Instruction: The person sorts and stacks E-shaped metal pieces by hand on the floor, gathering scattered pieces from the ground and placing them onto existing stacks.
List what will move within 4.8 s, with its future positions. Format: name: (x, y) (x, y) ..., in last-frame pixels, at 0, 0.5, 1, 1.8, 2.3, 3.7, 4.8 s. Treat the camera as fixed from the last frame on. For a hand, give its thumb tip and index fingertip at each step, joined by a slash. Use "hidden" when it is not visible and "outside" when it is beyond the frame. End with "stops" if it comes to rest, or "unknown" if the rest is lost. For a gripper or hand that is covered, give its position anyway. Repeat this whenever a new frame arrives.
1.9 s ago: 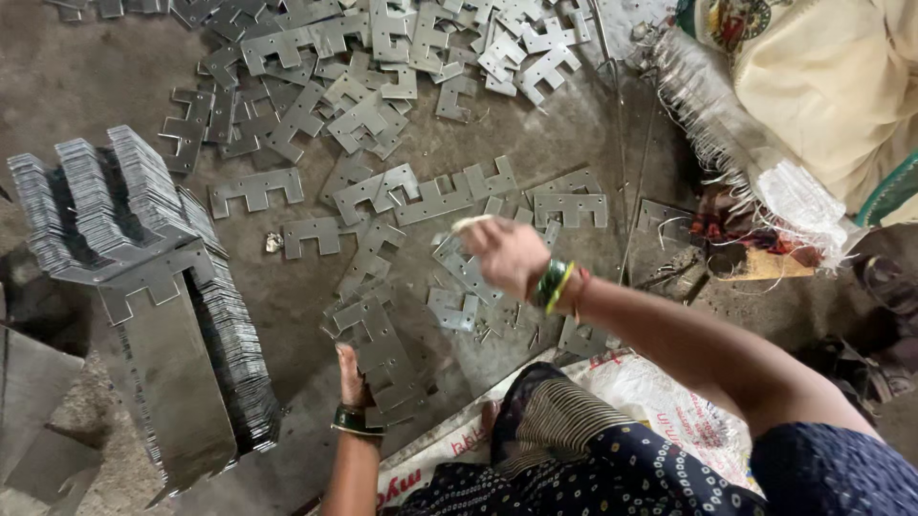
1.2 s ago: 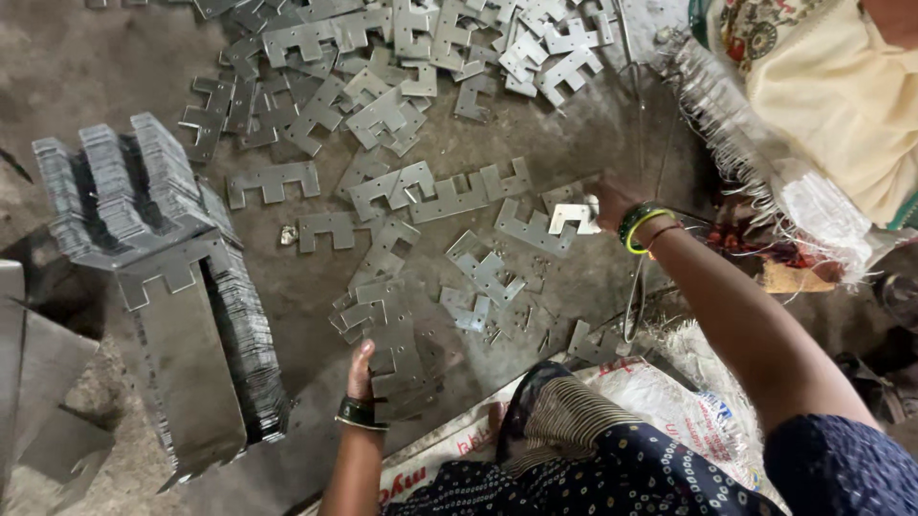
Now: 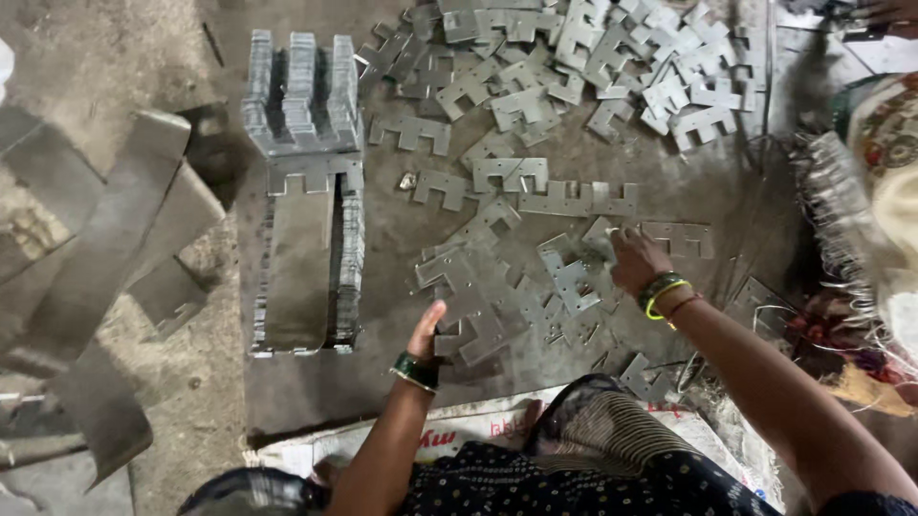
thick bunch of E-shaped metal plates: (473, 301) (450, 305) (403, 275) (324, 283) (286, 276) (284, 286) (280, 289)
E-shaped metal plate: (605, 239) (554, 221) hidden hidden hidden hidden hidden
left hand: (443, 296)/(463, 292) (424, 299)/(442, 289) (421, 280)/(436, 265) (341, 295)/(327, 259) (234, 235)/(257, 255) (266, 224)/(276, 209) (207, 238)/(272, 214)
right hand: (608, 266)/(611, 237) (590, 242)/(574, 227) (462, 253)/(454, 207) (346, 297)/(365, 210) (344, 259)/(342, 201) (343, 302)/(333, 223) (350, 292)/(328, 232)

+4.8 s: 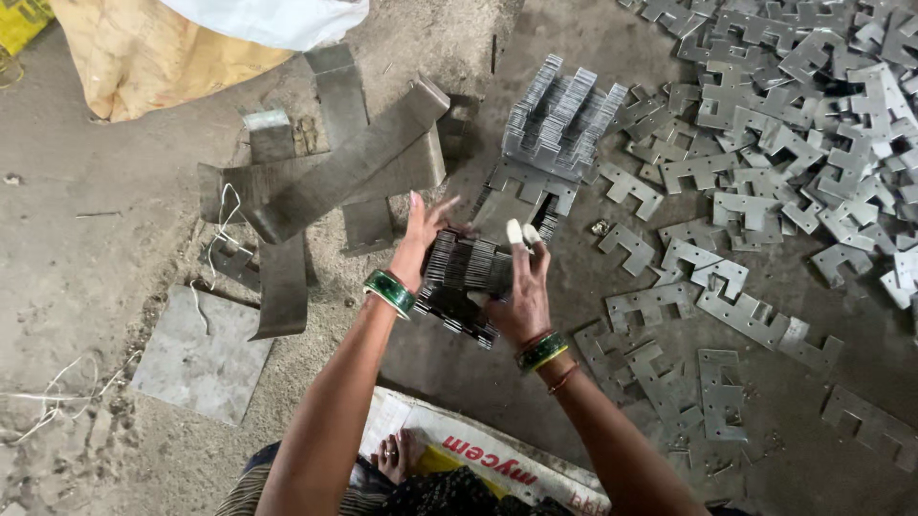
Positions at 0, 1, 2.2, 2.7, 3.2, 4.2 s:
thick bunch of E-shaped metal plates: (468, 265) (544, 145) (531, 173) stops
bent wire rake: hidden hidden (901, 476) (907, 478) outside outside
heap of loose E-shaped metal plates: (789, 129) (789, 129) (789, 129) (789, 129) (789, 129) (769, 162)
left hand: (413, 195)/(460, 199) (511, 183)/(512, 173) (451, 333)/(438, 304) (439, 338)/(430, 313) (410, 349)/(413, 321) unknown
right hand: (488, 295)/(502, 236) (460, 264)/(473, 221) outside outside outside (887, 308)/outside

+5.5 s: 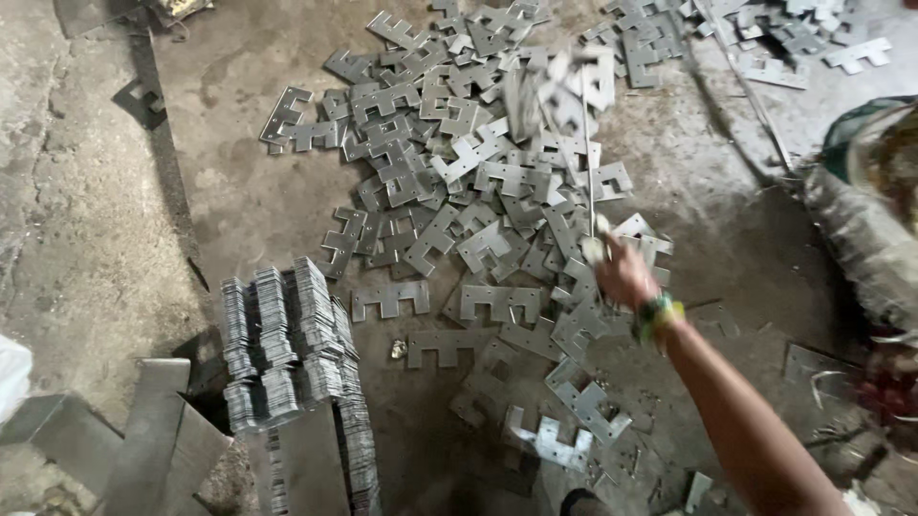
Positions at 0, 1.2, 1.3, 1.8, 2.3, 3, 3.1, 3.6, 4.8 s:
bent wire rake: (590, 172) (531, 300) (555, 328) (675, 282) (604, 318) (705, 283) stops
small bunch of E-shaped metal plates: hidden hidden hidden hidden hidden (515, 414) (530, 424) (537, 424) (481, 406)
heap of loose E-shaped metal plates: (488, 179) (525, 247) (528, 253) (539, 296) (519, 263) stops
left hand: outside/(350, 507) outside outside/(368, 515) outside/(368, 508) (497, 454)/(481, 429) (507, 427)/(498, 422) (521, 443)/(514, 437) (521, 436)/(510, 430) (497, 410)/(489, 395)
right hand: (596, 256)/(600, 227) (619, 343)/(604, 318) (675, 385)/(658, 357) (702, 330)/(707, 294) (666, 434)/(672, 386) (580, 416)/(576, 391) (553, 419)/(548, 412) (551, 436)/(561, 419) (579, 423)/(585, 410)

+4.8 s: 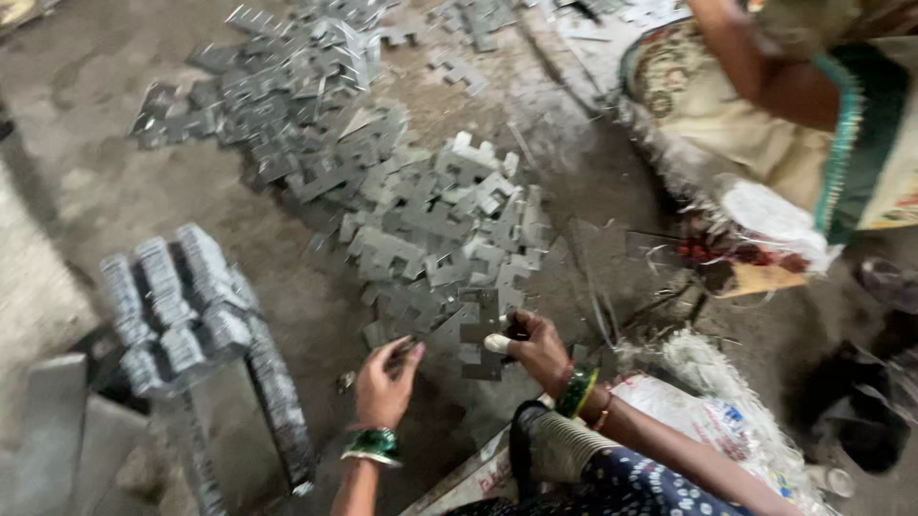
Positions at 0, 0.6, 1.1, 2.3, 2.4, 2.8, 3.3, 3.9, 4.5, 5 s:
small bunch of E-shaped metal plates: (402, 351) (411, 371) (396, 338) (394, 347) (389, 341) (386, 356) (387, 357) (395, 363) (409, 367) (419, 376)
left hand: (415, 349)/(408, 342) (385, 353)/(408, 345) (349, 330)/(384, 311) (336, 340)/(365, 322) (326, 337)/(365, 319) (303, 360)/(375, 333) (313, 358)/(354, 344) (320, 365)/(373, 336) (346, 359)/(387, 343) (353, 360)/(417, 338)
right hand: (488, 343)/(493, 332) (463, 248)/(459, 215) (452, 250)/(441, 236) (419, 240)/(410, 234) (416, 263)/(392, 246) (399, 239)/(367, 247) (423, 292)/(411, 267) (439, 267)/(428, 242) (471, 258)/(450, 226) (460, 241)/(440, 242)

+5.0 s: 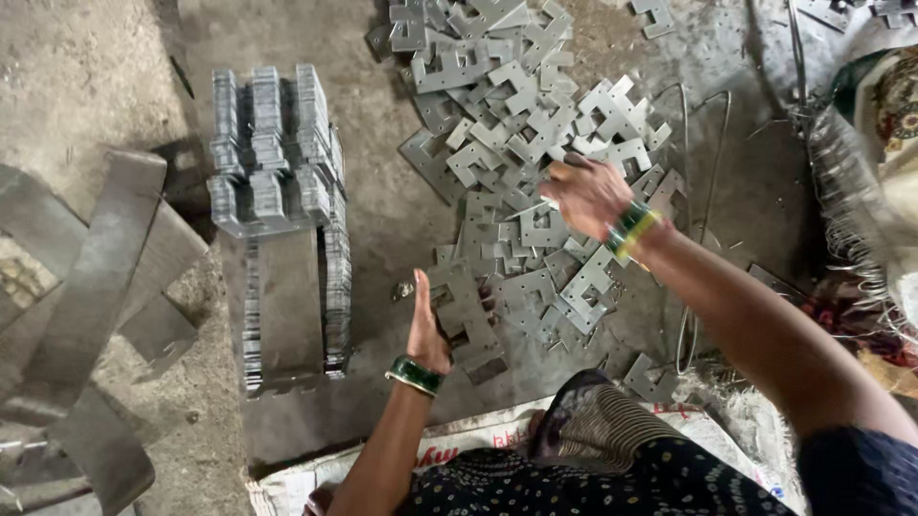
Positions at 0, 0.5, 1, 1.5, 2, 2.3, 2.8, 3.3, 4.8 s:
bent wire rake: (700, 215) (702, 207) (752, 229) stops
small bunch of E-shaped metal plates: (465, 312) (467, 297) (465, 303) (455, 316) (465, 317) (484, 319) (484, 316) (477, 313) (456, 321)
left hand: (411, 271)/(475, 275) (404, 260)/(485, 262) (408, 266)/(474, 268) (402, 281)/(444, 280) (411, 282)/(478, 282) (422, 275)/(474, 268) (418, 271)/(492, 275) (461, 294)/(482, 290) (422, 285)/(453, 284)
right hand: (561, 197)/(540, 189) (689, 263)/(704, 220) (619, 245)/(599, 223) (600, 268)/(594, 230) (556, 219)/(584, 209) (571, 266)/(568, 248) (622, 300)/(624, 283) (641, 301)/(645, 279) (593, 250)/(580, 217)

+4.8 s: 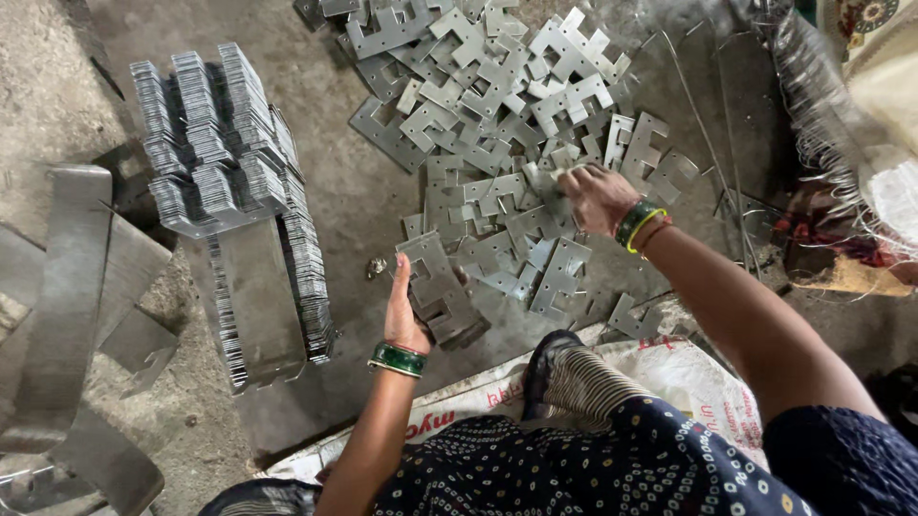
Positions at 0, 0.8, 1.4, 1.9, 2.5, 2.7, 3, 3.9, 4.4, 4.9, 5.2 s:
small bunch of E-shaped metal plates: (440, 290) (446, 306) (467, 294) (470, 285) (472, 279) (475, 287) (479, 296) (475, 282) (452, 267) (424, 270) (399, 283)
left hand: (399, 259)/(432, 254) (410, 268)/(449, 272) (443, 264)/(468, 266) (462, 273)/(466, 266) (470, 275)/(467, 268) (453, 257)/(472, 259) (437, 254)/(476, 254) (460, 257)/(455, 236) (439, 259)/(424, 233) (420, 270)/(407, 246) (381, 279)/(380, 261)
right hand: (569, 198)/(551, 166) (619, 156)/(638, 145) (623, 178)/(645, 148) (640, 195)/(639, 178) (640, 211)/(652, 180) (621, 212)/(617, 204) (541, 279)/(533, 257) (516, 271)/(517, 250) (529, 242)/(522, 228) (526, 213)/(519, 193) (489, 191)/(486, 163)

